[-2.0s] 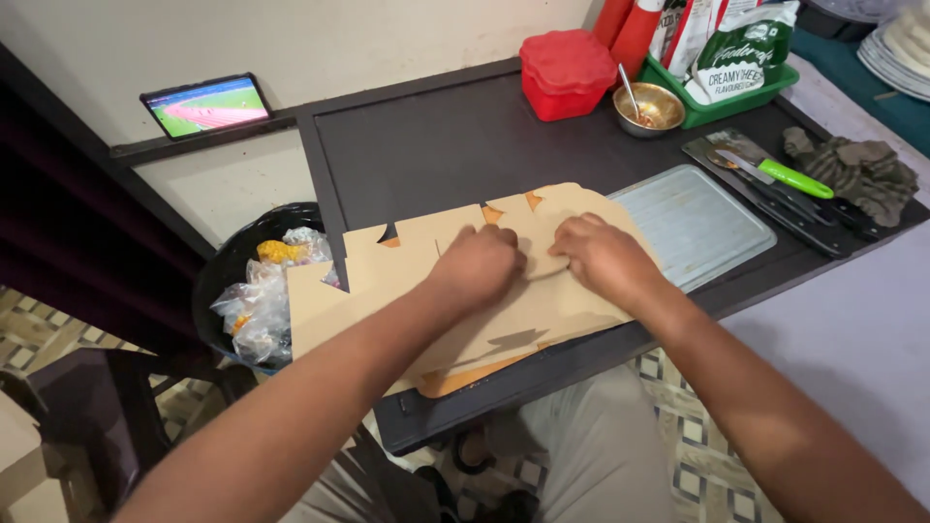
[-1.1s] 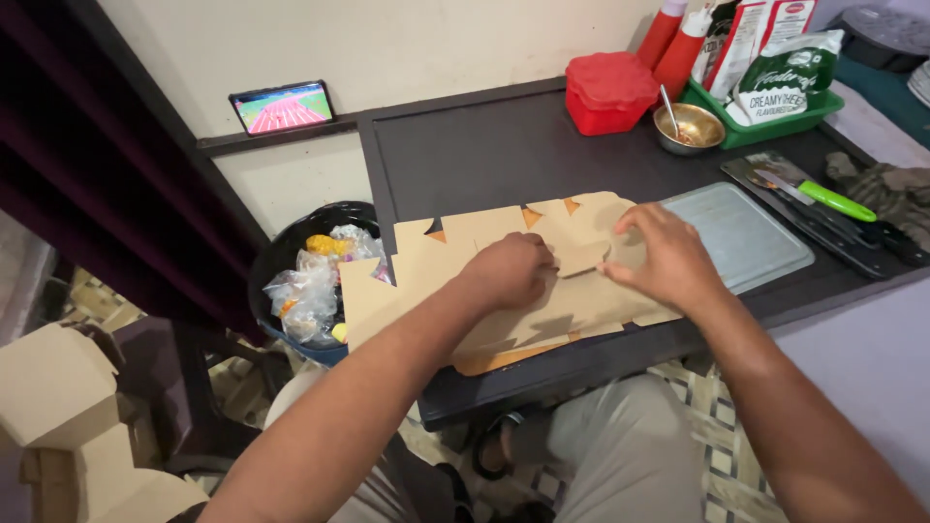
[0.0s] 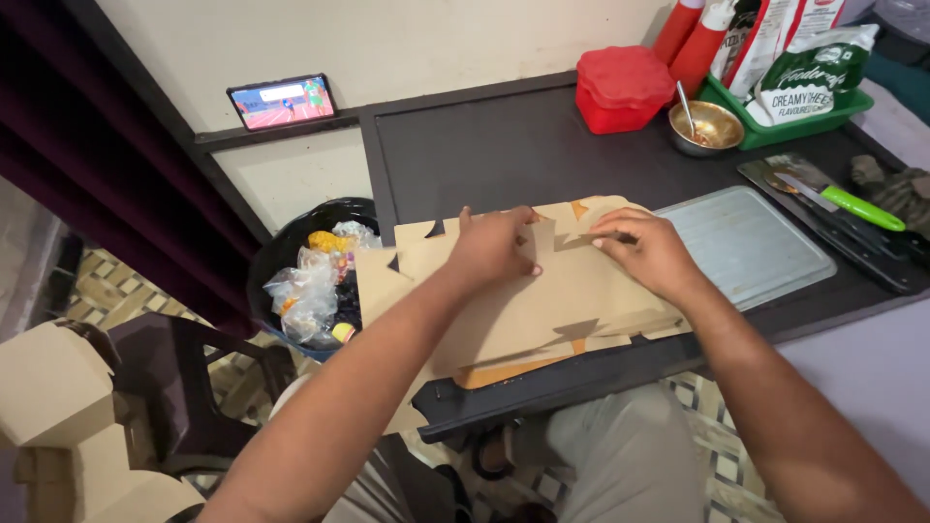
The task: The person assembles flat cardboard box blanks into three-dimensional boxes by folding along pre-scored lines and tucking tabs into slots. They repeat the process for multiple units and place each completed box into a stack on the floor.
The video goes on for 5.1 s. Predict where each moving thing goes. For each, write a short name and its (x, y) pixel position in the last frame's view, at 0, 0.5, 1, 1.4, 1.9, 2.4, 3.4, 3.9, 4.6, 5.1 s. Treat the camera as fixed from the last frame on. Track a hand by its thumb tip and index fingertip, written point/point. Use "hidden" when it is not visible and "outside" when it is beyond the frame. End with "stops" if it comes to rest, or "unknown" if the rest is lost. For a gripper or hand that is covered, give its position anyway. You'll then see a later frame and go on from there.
brown cardboard box blank: (530, 298) (528, 304) (529, 299) (528, 302) (516, 312) (536, 294) (549, 311) (554, 303) stops
left hand: (537, 277)/(533, 227) (533, 271)/(528, 233) (509, 296)/(515, 287) (513, 287)/(507, 285) (475, 263)/(477, 223) (471, 259)/(466, 241) (485, 290)/(473, 236) (480, 312)/(484, 288) (467, 315)/(460, 312) (440, 289)/(434, 266)
right hand: (598, 243)/(595, 229) (554, 270)/(550, 255) (592, 274)/(539, 271) (574, 290)/(539, 267) (548, 265)/(544, 260) (565, 228)/(568, 219) (524, 266)/(498, 243) (519, 288)/(517, 283) (496, 349)/(499, 288) (523, 308)/(511, 271)

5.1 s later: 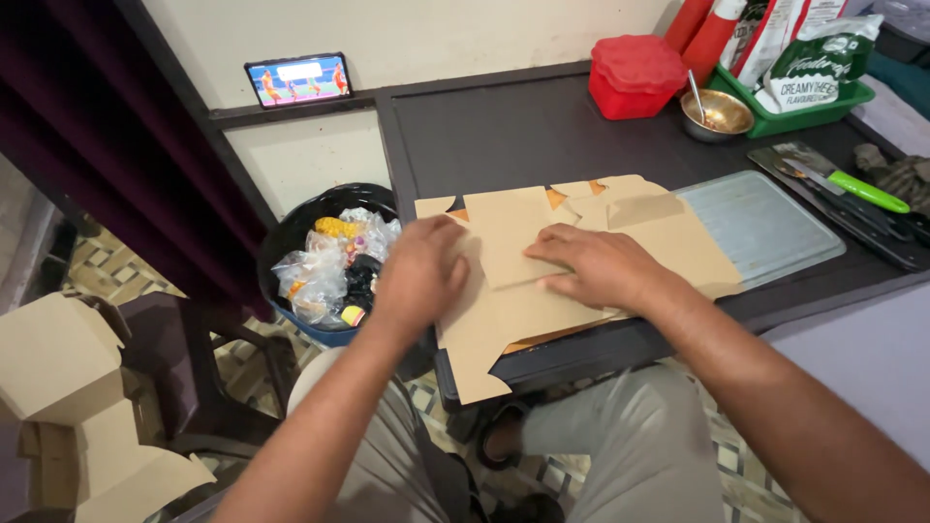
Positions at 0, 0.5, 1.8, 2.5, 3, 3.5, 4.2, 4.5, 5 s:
brown cardboard box blank: (574, 269) (564, 279) (604, 251) (606, 249) (605, 247) (601, 241) stops
left hand: (463, 259)/(457, 237) (458, 230)/(435, 201) (505, 278)/(500, 265) (495, 266)/(482, 264) (510, 274)/(495, 238) (506, 317)/(507, 293) (519, 284)/(509, 256) (523, 285)/(507, 265) (510, 283)/(520, 261)
right hand: (544, 278)/(531, 244) (561, 209)/(551, 200) (534, 245)/(526, 227) (539, 247)/(518, 243) (575, 316)/(561, 288) (541, 295)/(538, 282) (548, 293)/(544, 282) stops

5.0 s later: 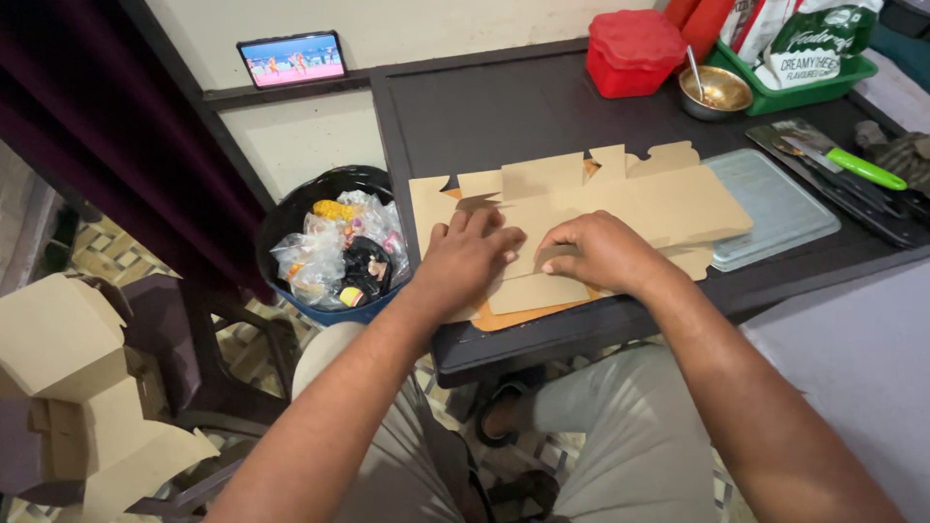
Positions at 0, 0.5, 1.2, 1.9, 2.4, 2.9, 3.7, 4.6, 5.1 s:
brown cardboard box blank: (599, 215) (599, 221) (631, 218) (627, 198) (613, 180) (611, 180) (629, 191) (621, 185) (654, 191)
left hand: (509, 261)/(519, 239) (508, 251)/(517, 234) (591, 244)/(582, 246) (584, 238)/(585, 240) (594, 243)/(598, 238) (593, 249)/(598, 246) (533, 200)/(533, 196) (539, 210)/(543, 205) (540, 218)/(543, 210)
right hand: (549, 271)/(544, 255) (577, 264)/(586, 213) (664, 246)/(663, 235) (663, 237)/(657, 228) (608, 257)/(601, 235) (618, 252)/(613, 226) (645, 268)/(645, 250) (587, 162)/(579, 138) (605, 177)/(600, 173)

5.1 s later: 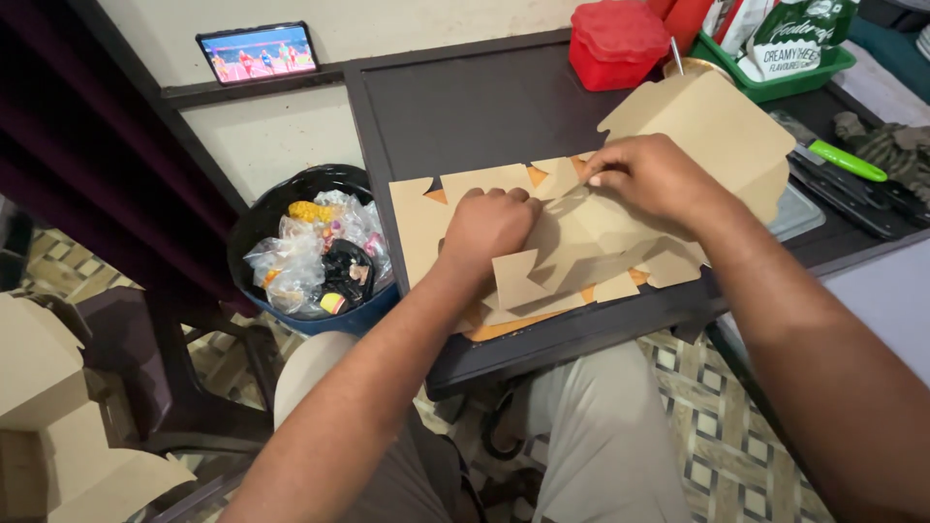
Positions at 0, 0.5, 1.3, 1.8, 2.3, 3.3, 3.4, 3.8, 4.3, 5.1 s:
brown cardboard box blank: (639, 196) (615, 205) (689, 182) (240, 384) (7, 285) outside outside outside (41, 422) (31, 414)
left hand: (523, 224)/(526, 216) (526, 209)/(520, 201) (547, 202)/(535, 132) (201, 377)/(219, 330) outside (108, 489)/(87, 438) (121, 485)/(97, 434) (128, 500)/(104, 429) (144, 477)/(110, 417) (329, 306)/(313, 307)
right hand: (590, 182)/(584, 177) (564, 216)/(550, 205) (728, 203)/(711, 178) (394, 279)/(363, 264) (113, 251)/(124, 234) (59, 385)/(80, 370) (60, 389)/(84, 368) (37, 427)/(75, 379) (104, 366)/(129, 363) (523, 291)/(509, 290)

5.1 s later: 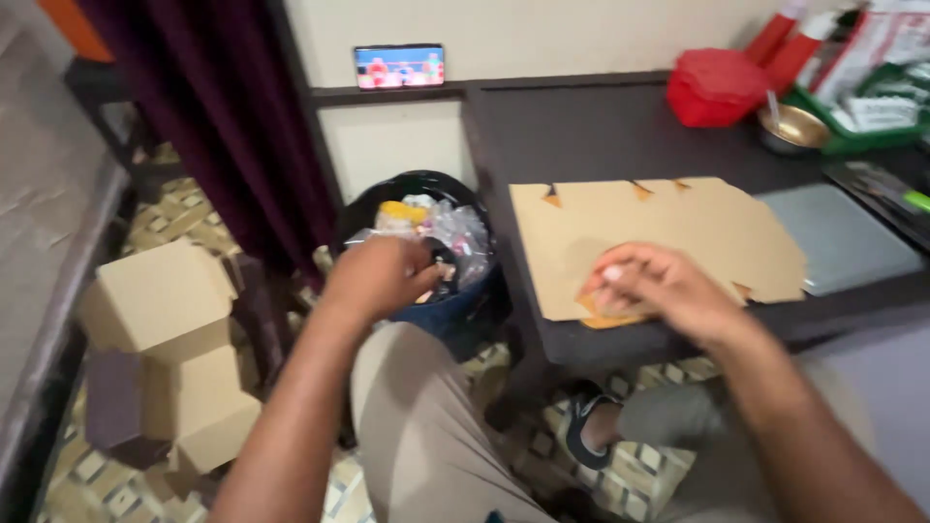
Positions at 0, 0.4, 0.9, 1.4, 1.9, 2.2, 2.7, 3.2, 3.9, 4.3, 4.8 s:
brown cardboard box blank: (654, 235) (654, 235) (597, 245) (595, 246) (582, 250) (585, 245) (631, 204) (742, 167) (626, 201) (606, 247) (602, 254)
brown cardboard box blank: hidden hidden hidden hidden hidden hidden (685, 193) (775, 162) (668, 194) hidden hidden
left hand: (431, 278)/(414, 279) (619, 240)/(627, 214) (648, 230)/(624, 205) (540, 176)/(511, 142) (507, 178)/(469, 180) (512, 181)/(485, 181) (588, 104)/(572, 81) (680, 126)/(650, 35) (567, 156)/(522, 105) (664, 238)/(645, 206) (661, 243)/(645, 211)
right hand: (610, 273)/(594, 273) (730, 212)/(725, 213) (727, 215)/(756, 211) (714, 224)/(740, 211) (710, 225)/(744, 209) (711, 225)/(745, 209) (786, 203)/(784, 182) (900, 190)/(907, 172) (791, 203)/(805, 174) (739, 220)/(759, 194) (744, 220)/(765, 208)

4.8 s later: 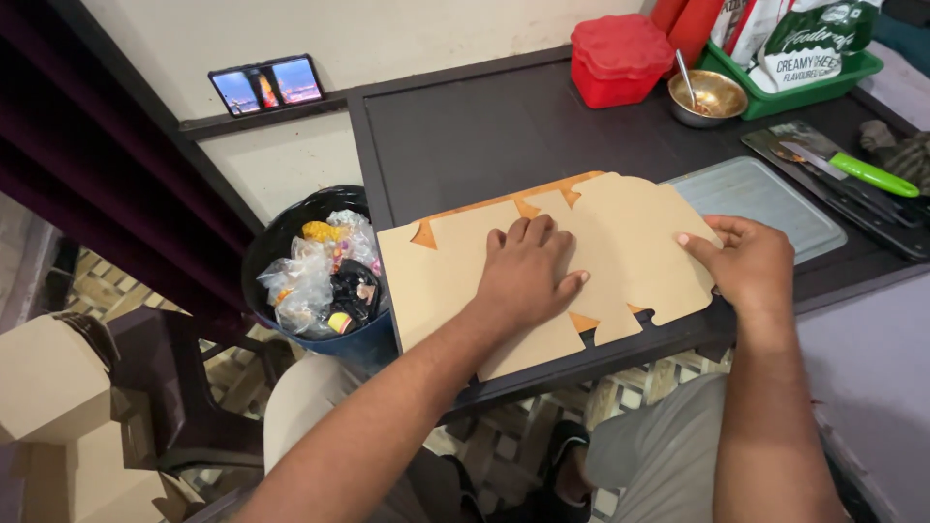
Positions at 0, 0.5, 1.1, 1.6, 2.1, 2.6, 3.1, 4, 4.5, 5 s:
brown cardboard box blank: (552, 273) (551, 272) (552, 270) (551, 265) (550, 268) (509, 268) (511, 273) (514, 274) (566, 246) (502, 246)
left hand: (581, 278)/(566, 241) (578, 278)/(571, 239) (590, 289)/(567, 237) (602, 288)/(569, 235) (602, 289)/(571, 233) (564, 307)/(560, 242) (563, 296)/(554, 240) (559, 297)/(558, 245) (571, 290)/(557, 235) (563, 301)/(560, 246)
right hand: (682, 240)/(707, 224) (690, 230)/(705, 211) (702, 218)/(681, 212) (688, 227)/(705, 197) (688, 228)/(650, 218) (546, 282)/(571, 230) (547, 266)/(573, 217) (558, 335)/(596, 242) (658, 256)/(649, 267) (590, 292)/(571, 239)

